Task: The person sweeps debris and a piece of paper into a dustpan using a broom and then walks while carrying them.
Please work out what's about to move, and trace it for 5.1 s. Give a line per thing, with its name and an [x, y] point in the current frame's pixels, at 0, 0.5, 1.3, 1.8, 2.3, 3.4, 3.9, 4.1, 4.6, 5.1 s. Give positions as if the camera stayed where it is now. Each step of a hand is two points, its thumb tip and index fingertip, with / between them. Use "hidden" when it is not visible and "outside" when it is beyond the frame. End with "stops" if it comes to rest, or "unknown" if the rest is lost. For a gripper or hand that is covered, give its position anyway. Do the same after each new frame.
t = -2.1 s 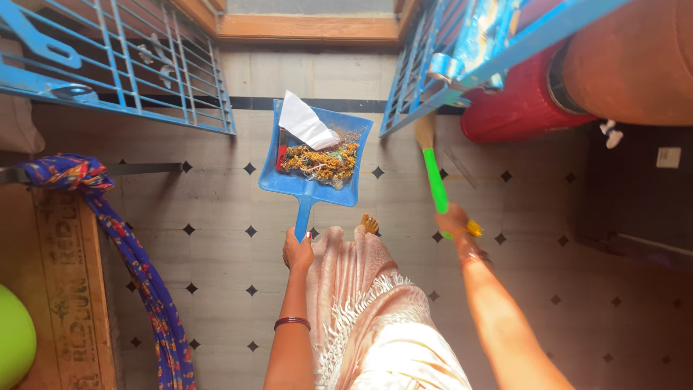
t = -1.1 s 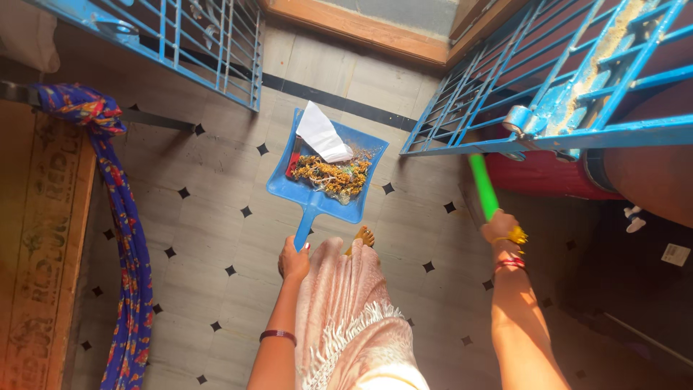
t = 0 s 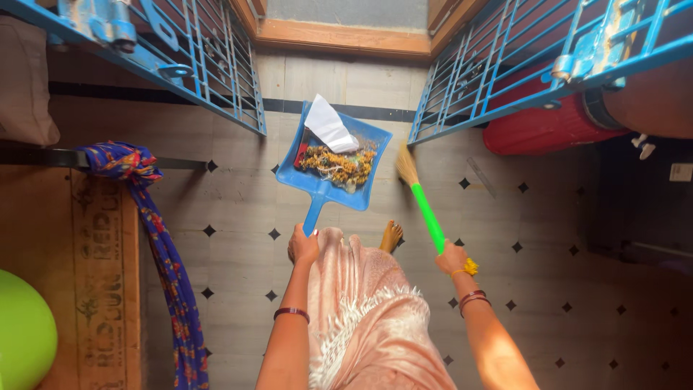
blue plastic dustpan: [332, 163] [321, 136] [311, 123] [301, 121] [306, 126] [327, 156] [317, 158] [318, 161] [318, 163] [310, 173]
grass broom with green handle: [421, 200] [440, 187] [481, 123] [417, 90] [408, 114] [453, 158] [467, 138] [481, 119] [443, 144] [399, 175]
blue metal grille gate: [531, 65] [531, 65] [494, 52] [452, 14] [442, 28] stops
left hand: [316, 230]/[306, 225] [307, 205]/[298, 202] [307, 197]/[298, 196] [303, 195]/[294, 195] [305, 199]/[296, 198] [317, 224]/[306, 219] [313, 223]/[304, 221] [312, 227]/[302, 223] [312, 228]/[303, 224] [305, 240]/[295, 235]
right hand: [441, 252]/[445, 244] [525, 194]/[482, 194] [534, 89]/[532, 77] [462, 41]/[492, 35] [450, 119]/[443, 127] [461, 218]/[467, 214] [474, 193]/[485, 187] [474, 156]/[485, 155] [496, 202]/[493, 184] [421, 226]/[424, 217]

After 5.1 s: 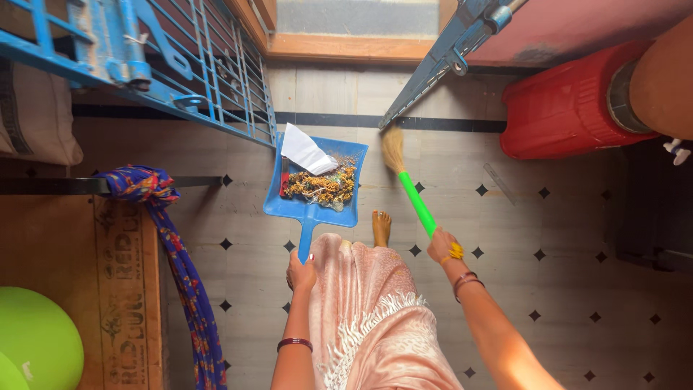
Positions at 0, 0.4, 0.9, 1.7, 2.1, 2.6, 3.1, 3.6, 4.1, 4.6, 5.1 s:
blue plastic dustpan: [316, 185] [308, 190] [307, 163] [304, 135] [306, 144] [323, 149] [327, 146] [319, 137] [322, 136] [316, 141] [316, 148]
grass broom with green handle: [409, 186] [412, 210] [372, 150] [415, 51] [445, 133] [428, 222] [414, 216] [401, 146] [417, 132] [409, 125] [414, 135]
blue metal grille gate: [455, 49] [455, 49] [455, 49] outside [523, 34] [557, 71] stops
left hand: [312, 255]/[301, 250] [305, 258]/[295, 254] [310, 233]/[300, 234] [309, 207]/[301, 206] [308, 218]/[300, 216] [314, 225]/[303, 221] [314, 217]/[304, 213] [314, 207]/[304, 205] [318, 207]/[308, 205] [315, 212]/[304, 209] [314, 218]/[304, 215]
right hand: [433, 239]/[436, 229] [414, 256]/[418, 257] [392, 164]/[393, 150] outside [481, 59]/[491, 56] [444, 246]/[445, 250] [406, 250]/[408, 252] [399, 205]/[403, 197] [425, 196]/[428, 183] [423, 176]/[428, 161] [424, 192]/[432, 175]

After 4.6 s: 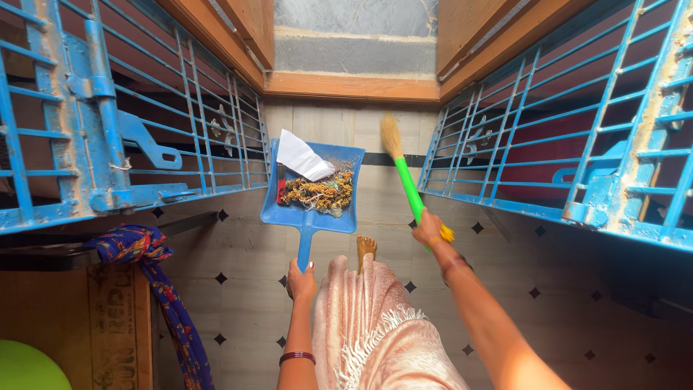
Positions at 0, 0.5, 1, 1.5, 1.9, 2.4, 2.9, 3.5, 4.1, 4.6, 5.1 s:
blue plastic dustpan: [313, 191] [313, 197] [309, 204] [302, 203] [303, 209] [297, 222] [285, 234] [276, 260] [328, 249] [343, 220] [341, 208]
grass broom with green handle: [405, 175] [410, 185] [430, 178] [405, 164] [389, 179] [352, 175] [331, 225] [364, 237] [403, 207] [407, 204] [408, 214]
left hand: [312, 263]/[301, 260] [311, 270]/[301, 266] [310, 277]/[300, 274] [310, 273]/[300, 272] [311, 281]/[302, 280] [305, 294]/[295, 292] [285, 309]/[275, 306] [276, 332]/[265, 328] [311, 304]/[302, 299] [324, 263]/[316, 259] [324, 240]/[317, 244]
right hand: [420, 227]/[425, 210] [421, 242]/[428, 225] [423, 225]/[428, 219] [445, 229]/[441, 206] [423, 234]/[421, 218] [367, 216]/[367, 217] [342, 274]/[341, 262] [382, 279]/[381, 271] [435, 269]/[442, 253] [424, 267]/[432, 260] [433, 286]/[437, 276]

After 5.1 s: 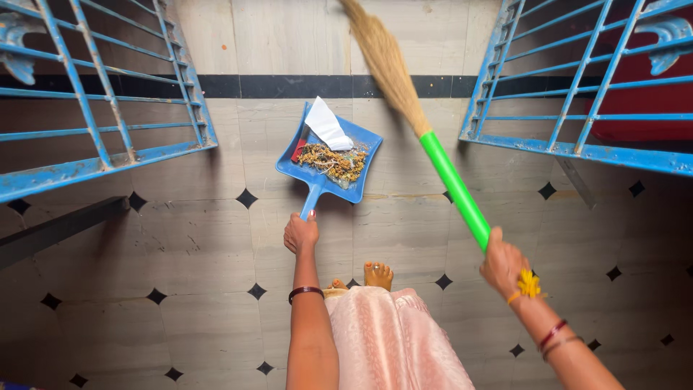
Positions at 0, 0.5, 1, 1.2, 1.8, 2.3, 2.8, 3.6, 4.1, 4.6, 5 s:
blue plastic dustpan: [329, 158] [331, 152] [329, 153] [335, 152] [328, 151] [329, 157] [333, 162] [341, 195] [345, 196] [340, 198] [315, 214]
grass broom with green handle: [435, 149] [462, 208] [429, 222] [451, 220] [417, 233] [420, 235] [469, 216] [410, 158] [464, 206] [481, 229] [446, 238]
left hand: [312, 211]/[303, 218] [315, 207]/[305, 212] [314, 207]/[305, 208] [313, 205]/[304, 205] [312, 204]/[303, 205] [312, 212]/[302, 211] [314, 217]/[305, 216] [339, 249]/[330, 250] [340, 251]/[332, 252] [331, 259]/[327, 259] [315, 292]/[308, 289]
right hand: [492, 256]/[497, 240] [521, 350]/[533, 324] [486, 345]/[505, 334] [500, 356]/[514, 333] [458, 347]/[473, 315] [469, 337]/[486, 324] [494, 314]/[512, 303] [489, 211]/[479, 189] [548, 298]/[554, 282] [545, 337]/[551, 315] outside/[514, 357]

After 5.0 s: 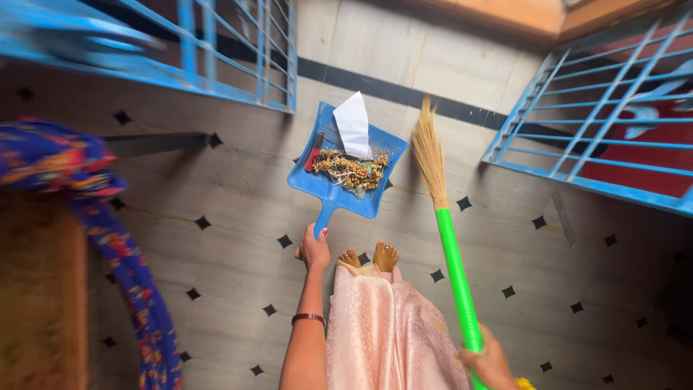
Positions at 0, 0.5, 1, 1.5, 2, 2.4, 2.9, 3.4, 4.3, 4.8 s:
blue plastic dustpan: [345, 167] [318, 185] [322, 170] [350, 120] [386, 56] outside outside outside outside outside
grass broom with green handle: [445, 222] [383, 298] [447, 219] [529, 178] [516, 110] [544, 81] outside outside outside outside
left hand: [323, 229]/[318, 225] [300, 269]/[293, 265] [299, 263]/[290, 260] [320, 235]/[311, 233] [343, 171]/[335, 175] [343, 104]/[332, 112] [358, 78]/[346, 89] [379, 44]/[370, 61] outside/[396, 16] outside
right hand: [455, 352]/[463, 326] [429, 343]/[428, 349] [475, 314]/[479, 303] [494, 276]/[500, 282] [488, 217]/[497, 215] [529, 140]/[531, 141] [527, 56]/[536, 48] outside outside outside

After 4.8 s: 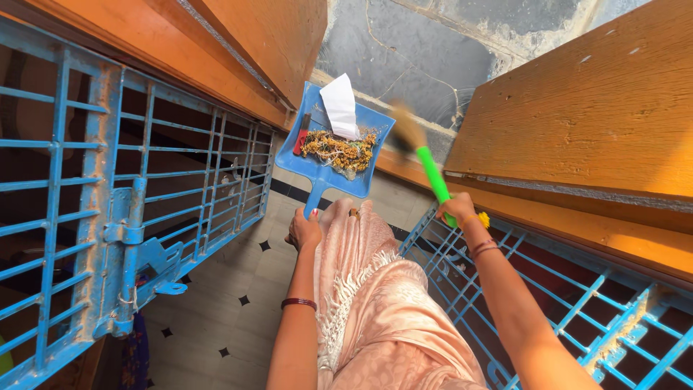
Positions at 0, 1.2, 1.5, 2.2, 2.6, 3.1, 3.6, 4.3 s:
blue plastic dustpan: [334, 146] [341, 127] [332, 119] [330, 113] [334, 113] [342, 94] [344, 83] [333, 87]
grass broom with green handle: [427, 163] [404, 149] [369, 177] [395, 142] [402, 147] [415, 119] [440, 63] [413, 51]
left hand: [314, 209]/[308, 210] [302, 179]/[296, 177] [297, 174]/[291, 175] [294, 169]/[288, 169] [297, 166]/[291, 166] [309, 151]/[304, 151] [319, 142]/[313, 143] [318, 149]/[312, 152]
right hand: [437, 213]/[438, 204] [380, 225]/[385, 214] [360, 210]/[360, 210] [382, 184]/[383, 193] [384, 166]/[387, 172] [399, 125]/[402, 130] [427, 95]/[431, 99] [418, 118]/[421, 120]

